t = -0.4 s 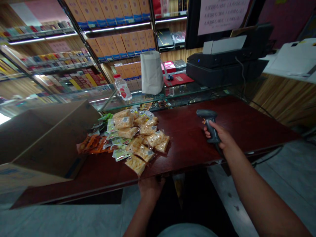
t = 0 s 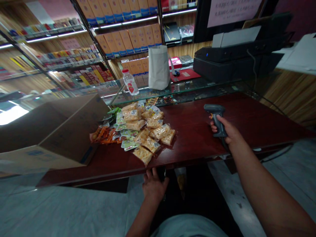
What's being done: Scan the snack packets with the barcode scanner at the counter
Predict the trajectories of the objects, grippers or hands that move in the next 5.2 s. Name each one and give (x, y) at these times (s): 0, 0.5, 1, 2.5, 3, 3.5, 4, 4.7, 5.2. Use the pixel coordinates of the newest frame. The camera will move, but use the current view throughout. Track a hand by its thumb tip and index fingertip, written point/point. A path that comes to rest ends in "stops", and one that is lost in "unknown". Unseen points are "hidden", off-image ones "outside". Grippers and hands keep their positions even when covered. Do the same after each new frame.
left hand: (164, 177)/(153, 168) (163, 179)/(151, 168) (165, 177)/(153, 167) (152, 211)/(158, 202) (146, 188)/(147, 176) (147, 192)/(149, 180) (147, 195)/(150, 185) (147, 187)/(150, 186) (153, 186)/(154, 184)

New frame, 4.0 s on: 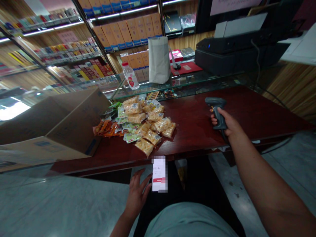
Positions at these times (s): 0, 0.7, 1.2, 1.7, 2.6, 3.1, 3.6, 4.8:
left hand: (149, 184)/(152, 175) (149, 177)/(151, 176) (154, 175)/(155, 174) stops

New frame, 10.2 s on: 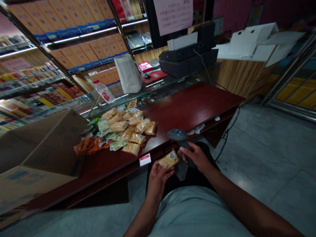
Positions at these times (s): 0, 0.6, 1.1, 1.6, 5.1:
handheld barcode scanner: (181, 141) (185, 137) (192, 123) (181, 104) (186, 100)
clear packet of yellow snack: (169, 159) (160, 171) (162, 142) (152, 103) (187, 84)
clear packet of yellow snack: (109, 114) (109, 114) (109, 114) (109, 114) (102, 115)
left hand: (168, 165)/(164, 162) (161, 173)/(156, 169) (158, 145)/(154, 140) (147, 105)/(144, 105) (103, 118)/(107, 112)
right hand: (180, 147)/(180, 151) (182, 142)/(180, 140) (189, 128)/(188, 130) (181, 107)/(179, 116) (186, 102)/(184, 114)

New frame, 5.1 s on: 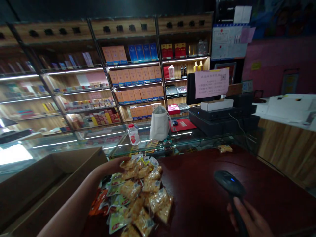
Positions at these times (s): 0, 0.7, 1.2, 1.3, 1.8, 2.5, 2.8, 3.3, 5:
handheld barcode scanner: (233, 189) (221, 186) (230, 187) (229, 186) (230, 197) (231, 187) (232, 184) (255, 175) hidden
clear packet of yellow snack: (127, 165) (198, 193) (208, 194) (207, 194) (190, 166) (194, 161) (202, 158) (217, 155) (231, 152)
left hand: (126, 171)/(133, 160) (204, 210)/(199, 185) (202, 201)/(196, 186) (200, 197)/(198, 191) (185, 169)/(181, 163) (190, 164)/(185, 158) (198, 160)/(194, 155) (213, 158)/(212, 157) (160, 168)/(162, 160)
right hand: (235, 199)/(228, 211) (221, 195)/(215, 201) (220, 196)/(218, 190) (220, 196)/(218, 192) (238, 208)/(230, 216) unknown

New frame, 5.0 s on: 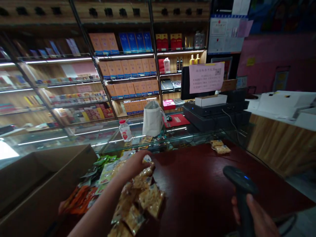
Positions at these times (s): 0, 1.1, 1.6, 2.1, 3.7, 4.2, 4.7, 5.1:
handheld barcode scanner: hidden (211, 187) (218, 186) (225, 200) hidden hidden (227, 187) (209, 192)
clear packet of yellow snack: hidden (168, 188) (196, 196) (180, 169) hidden (204, 145) stops
left hand: (151, 167)/(153, 158) (166, 196)/(167, 180) (193, 209)/(186, 183) (175, 172)/(171, 161) unknown

